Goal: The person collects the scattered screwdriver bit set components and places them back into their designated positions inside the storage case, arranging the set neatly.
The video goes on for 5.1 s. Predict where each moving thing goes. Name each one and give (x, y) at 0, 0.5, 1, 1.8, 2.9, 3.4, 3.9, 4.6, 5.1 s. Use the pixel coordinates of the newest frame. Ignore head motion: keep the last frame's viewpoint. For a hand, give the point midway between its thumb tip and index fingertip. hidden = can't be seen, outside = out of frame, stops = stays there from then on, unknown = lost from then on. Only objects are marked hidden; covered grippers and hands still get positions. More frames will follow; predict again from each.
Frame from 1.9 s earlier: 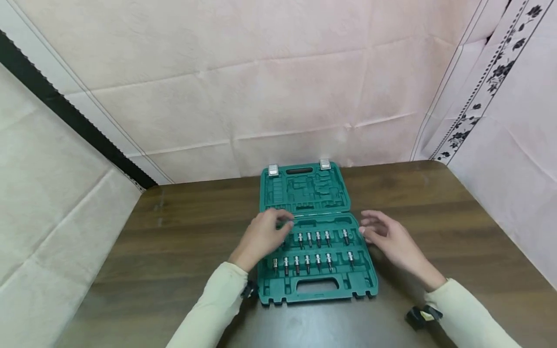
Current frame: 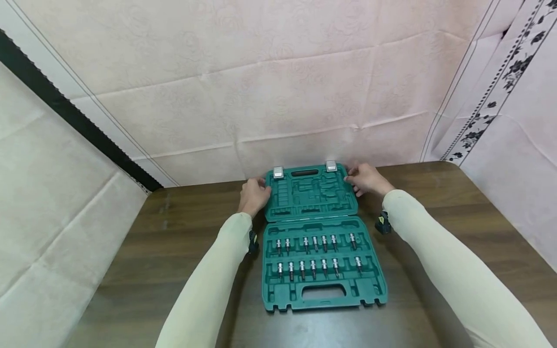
left hand: (266, 184) (267, 194) (266, 191) (263, 185) (259, 182) (257, 183) (257, 184) (255, 190) (255, 193)
right hand: (344, 177) (346, 183) (347, 180) (349, 172) (350, 168) (352, 168) (354, 170) (357, 174) (359, 178)

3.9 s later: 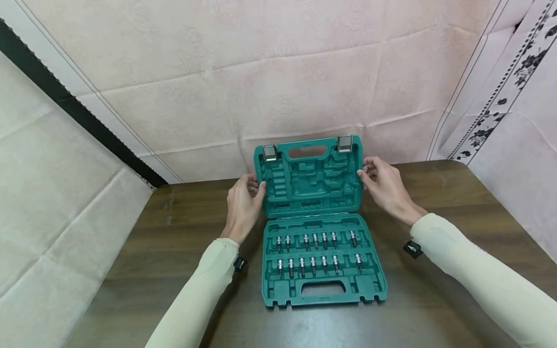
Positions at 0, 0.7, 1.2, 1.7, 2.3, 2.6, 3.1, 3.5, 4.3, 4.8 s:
green plastic tool case: (317, 221) (317, 223) (318, 225) (318, 230) (319, 236) (319, 243) (320, 250) stops
left hand: (260, 182) (258, 188) (258, 191) (258, 195) (259, 204) (259, 210) (256, 220) (255, 231) (256, 249) (254, 254)
right hand: (358, 168) (361, 173) (363, 176) (366, 182) (371, 196) (373, 203) (378, 214) (377, 226) (378, 252) (378, 254)

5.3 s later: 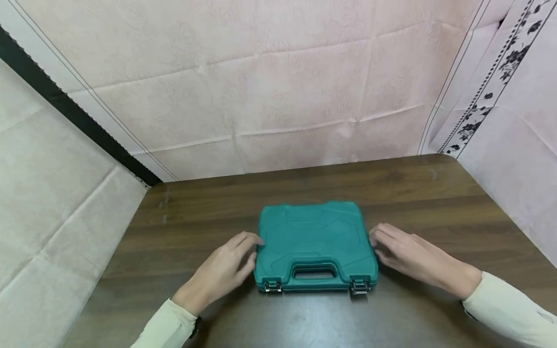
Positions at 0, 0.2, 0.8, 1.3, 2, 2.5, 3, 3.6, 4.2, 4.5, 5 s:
left hand: (259, 252) (273, 266) (280, 268) (279, 267) (276, 268) (277, 272) (275, 274) (271, 263) (272, 277) (280, 271) (273, 265)
right hand: (373, 248) (364, 256) (348, 269) (350, 264) (350, 263) (346, 268) (346, 271) (350, 263) (351, 276) (353, 273) (348, 278)

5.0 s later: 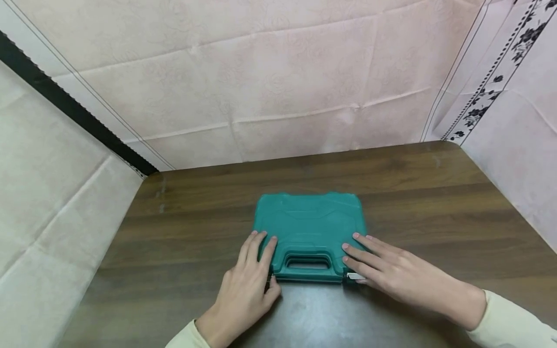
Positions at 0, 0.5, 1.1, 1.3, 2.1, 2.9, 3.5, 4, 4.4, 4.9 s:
right hand: (350, 270) (348, 284) (345, 284) (344, 276) (341, 262) (340, 257) stops

